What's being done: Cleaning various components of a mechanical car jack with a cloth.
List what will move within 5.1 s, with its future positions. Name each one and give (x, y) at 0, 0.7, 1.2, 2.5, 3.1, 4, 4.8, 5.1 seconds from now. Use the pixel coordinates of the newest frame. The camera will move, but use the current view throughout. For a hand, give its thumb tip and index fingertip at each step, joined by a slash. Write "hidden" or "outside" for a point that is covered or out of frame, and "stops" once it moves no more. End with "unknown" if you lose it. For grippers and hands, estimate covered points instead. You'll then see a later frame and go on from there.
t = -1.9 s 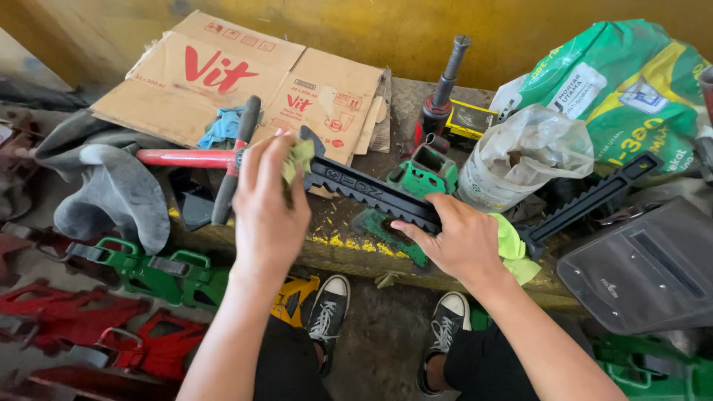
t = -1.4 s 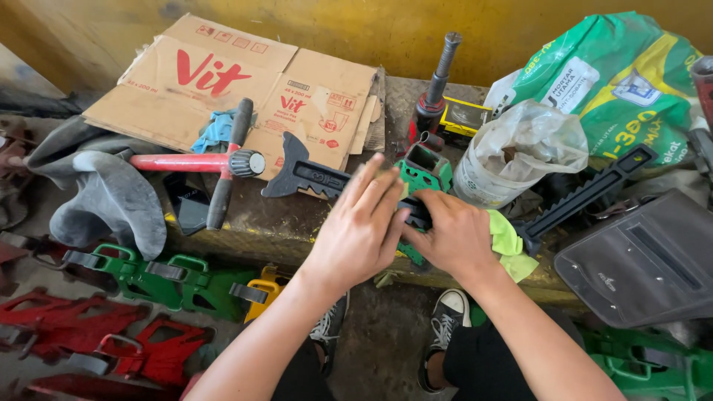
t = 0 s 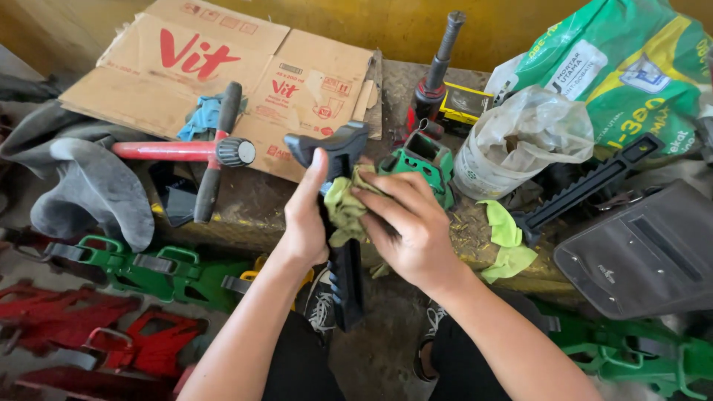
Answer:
black toothed jack stand bar: (339, 223) (343, 241) (348, 247) (296, 206) (253, 209) (258, 218) (255, 216) (308, 220)
soiled yellow-green cloth: (348, 206) (340, 204) (383, 168) (318, 224) (378, 264) (383, 222) (382, 240) (355, 238)
left hand: (315, 157)/(362, 162) (298, 174)/(373, 185) (326, 168)/(379, 232) (214, 193)/(306, 186) (130, 228)/(230, 187) (128, 221)/(216, 187) (146, 200)/(233, 187) (250, 172)/(306, 157)
right hand: (358, 222)/(354, 189) (347, 217)/(337, 202) (403, 163)/(394, 153) (334, 248)/(322, 221) (388, 281)/(373, 262) (390, 221)/(368, 201) (396, 248)/(374, 231) (356, 239)/(345, 224)

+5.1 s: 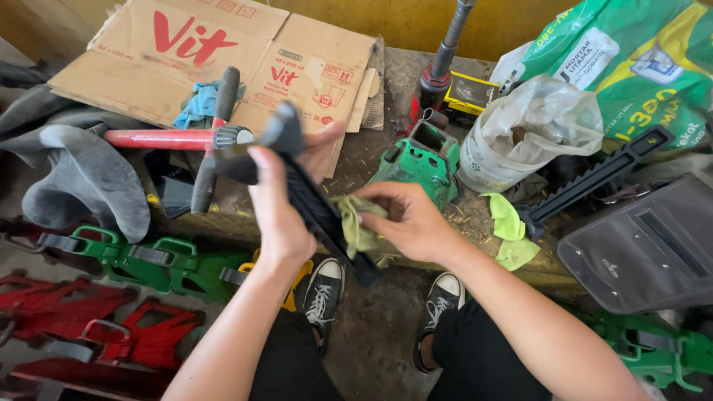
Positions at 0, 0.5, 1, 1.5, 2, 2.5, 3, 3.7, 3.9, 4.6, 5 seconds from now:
black toothed jack stand bar: (310, 203) (353, 185) (372, 206) (376, 214) (332, 208) (279, 201) (223, 212) (240, 222) stops
soiled yellow-green cloth: (356, 223) (386, 181) (381, 175) (359, 208) (370, 193) (333, 206) (373, 219) (359, 225) (360, 210) (351, 223) (357, 229)
left hand: (249, 150)/(308, 136) (383, 193)/(344, 114) (399, 223)/(376, 190) (361, 217)/(366, 156) (366, 214)/(362, 145) (222, 140)/(256, 130) (83, 229)/(133, 133) (138, 254)/(143, 155) (160, 266)/(147, 162) (183, 258)/(161, 160) (184, 262)/(166, 162)
right hand: (358, 223)/(346, 208) (395, 173)/(384, 156) (395, 188)/(385, 168) (365, 235)/(356, 218) (361, 213)/(362, 200) (356, 226)/(344, 202) (377, 207)/(379, 205) (363, 192)/(381, 231) (364, 188)/(364, 225) (351, 196)/(348, 221) (358, 187)/(351, 233)

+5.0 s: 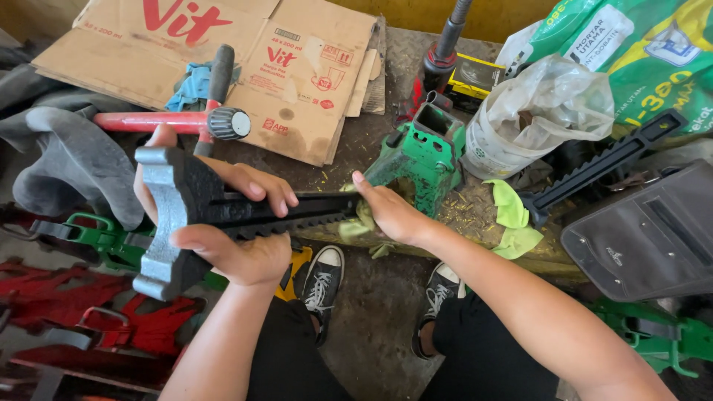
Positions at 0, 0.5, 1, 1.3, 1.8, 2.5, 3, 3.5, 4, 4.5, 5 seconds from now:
black toothed jack stand bar: (239, 214) (249, 217) (248, 212) (246, 214) (237, 225) (276, 295) (229, 221) (220, 188) (243, 180) (244, 178) (264, 182)
soiled yellow-green cloth: (360, 217) (350, 186) (343, 185) (374, 222) (354, 217) (374, 231) (366, 184) (372, 227) (366, 231) (336, 213) (334, 208)
left hand: (181, 252)/(159, 144) (192, 254)/(170, 147) (174, 241)/(166, 142) (143, 234)/(162, 135) (170, 220)/(111, 188) (210, 390)/(246, 240) (204, 212)/(57, 252) (107, 135)/(78, 141) (153, 141)/(116, 114) (146, 142)/(107, 127) (180, 140)/(144, 114)
right hand: (361, 174)/(353, 222) (357, 187)/(348, 180) (363, 191)/(355, 177) (379, 209)/(360, 203) (371, 212)/(341, 191) (359, 192)/(322, 202) (376, 176)/(383, 161) (382, 239)/(372, 226) (368, 245)/(356, 231) (345, 239)/(328, 215) (353, 222)/(336, 197)

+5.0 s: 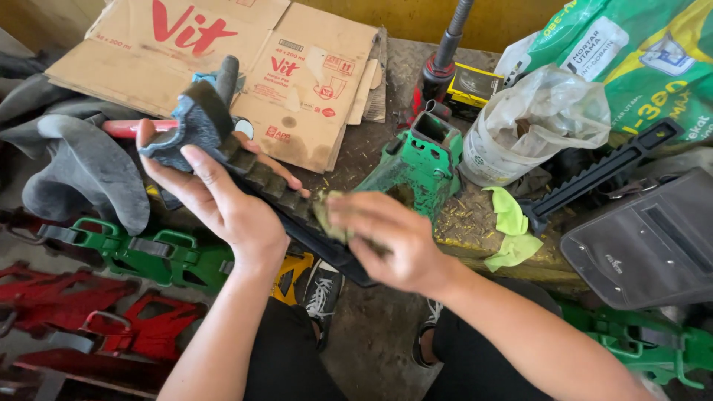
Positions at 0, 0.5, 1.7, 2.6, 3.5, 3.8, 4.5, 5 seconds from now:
black toothed jack stand bar: (265, 192) (279, 200) (296, 212) (323, 208) (350, 204) (351, 205) (349, 268) (355, 280)
soiled yellow-green cloth: (333, 217) (346, 226) (333, 218) (390, 210) (404, 166) (382, 179) (458, 211) (387, 183)
left hand: (185, 151)/(152, 125) (219, 162)/(165, 124) (256, 176)/(206, 140) (329, 210)/(260, 167) (354, 218)/(315, 157) (360, 217)/(338, 142) (373, 223)/(393, 176) (389, 232)/(406, 268)
right hand: (352, 231)/(334, 207) (344, 232)/(357, 211) (334, 240)/(319, 227) (371, 222)/(385, 202) (417, 180)/(418, 154) (377, 221)/(371, 177) (491, 217)/(466, 213) (406, 183)/(369, 186)

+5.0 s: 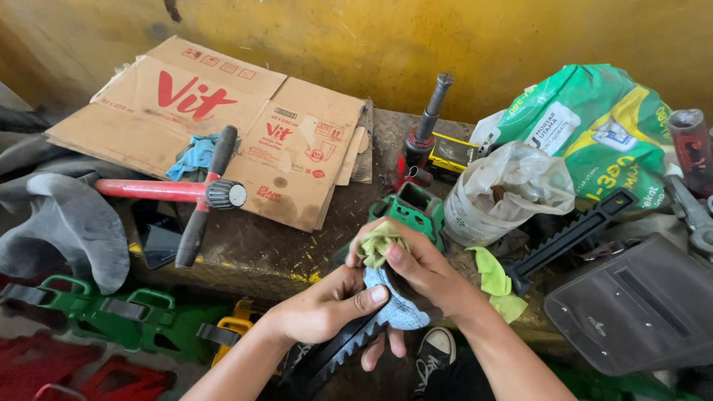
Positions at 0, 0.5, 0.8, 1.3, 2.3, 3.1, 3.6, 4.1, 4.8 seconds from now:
black toothed jack stand bar: (352, 334) (357, 336) (340, 324) (345, 314) (322, 276) (301, 295) (297, 297) (300, 314) (314, 317)
soiled yellow-green cloth: (381, 244) (387, 235) (400, 251) (382, 244) (321, 255) (301, 308) (281, 373) (300, 308) (335, 251)
left hand: (383, 289)/(399, 322) (390, 298)/(395, 335) (375, 273)/(380, 309) (376, 273)/(373, 302) (265, 202)/(323, 213) (264, 206)/(315, 214) (279, 210)/(322, 247) (297, 210)/(346, 246) (308, 212)/(347, 273)
right hand: (398, 245)/(365, 246) (392, 224)/(389, 254) (396, 263)/(382, 238) (384, 260)/(372, 237) (326, 283)/(311, 254) (311, 326)/(299, 315) (300, 395)/(294, 387) (305, 325)/(293, 313) (337, 264)/(330, 252)

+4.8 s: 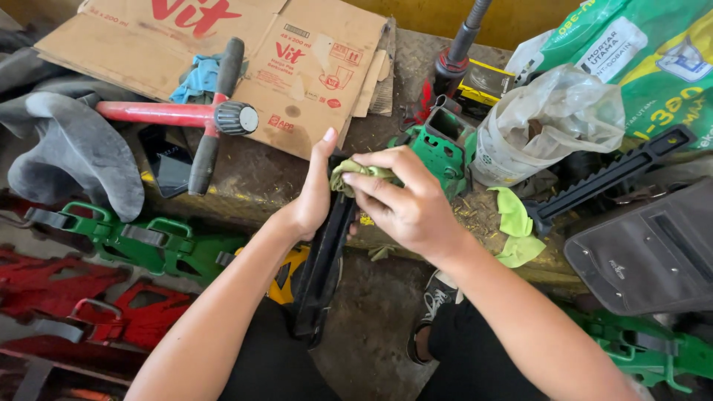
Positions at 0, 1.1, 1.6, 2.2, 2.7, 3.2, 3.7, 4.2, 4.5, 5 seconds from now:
black toothed jack stand bar: (328, 247) (300, 167) (304, 138) (299, 128) (308, 139) (340, 168) (326, 232) (305, 230) (317, 263) (322, 260)
soiled yellow-green cloth: (354, 176) (385, 167) (444, 137) (437, 145) (367, 151) (377, 187) (339, 214) (309, 236) (318, 209) (348, 173)
left hand: (323, 134)/(363, 204) (236, 161)/(305, 145) (336, 117)/(306, 120) (336, 91)/(274, 83) (344, 104)/(246, 95) (355, 170)/(307, 141) (270, 127)/(285, 137) (251, 111)/(285, 135) (314, 123)/(336, 141) (328, 127)/(345, 145)
right hand: (356, 191)/(348, 176) (391, 174)/(384, 159) (450, 135)/(451, 127) (444, 144)/(445, 131) (374, 153)/(373, 140) (393, 172)/(400, 159) (341, 206)/(341, 193) (341, 259)/(309, 246) (324, 233)/(315, 225) (359, 187)/(354, 175)

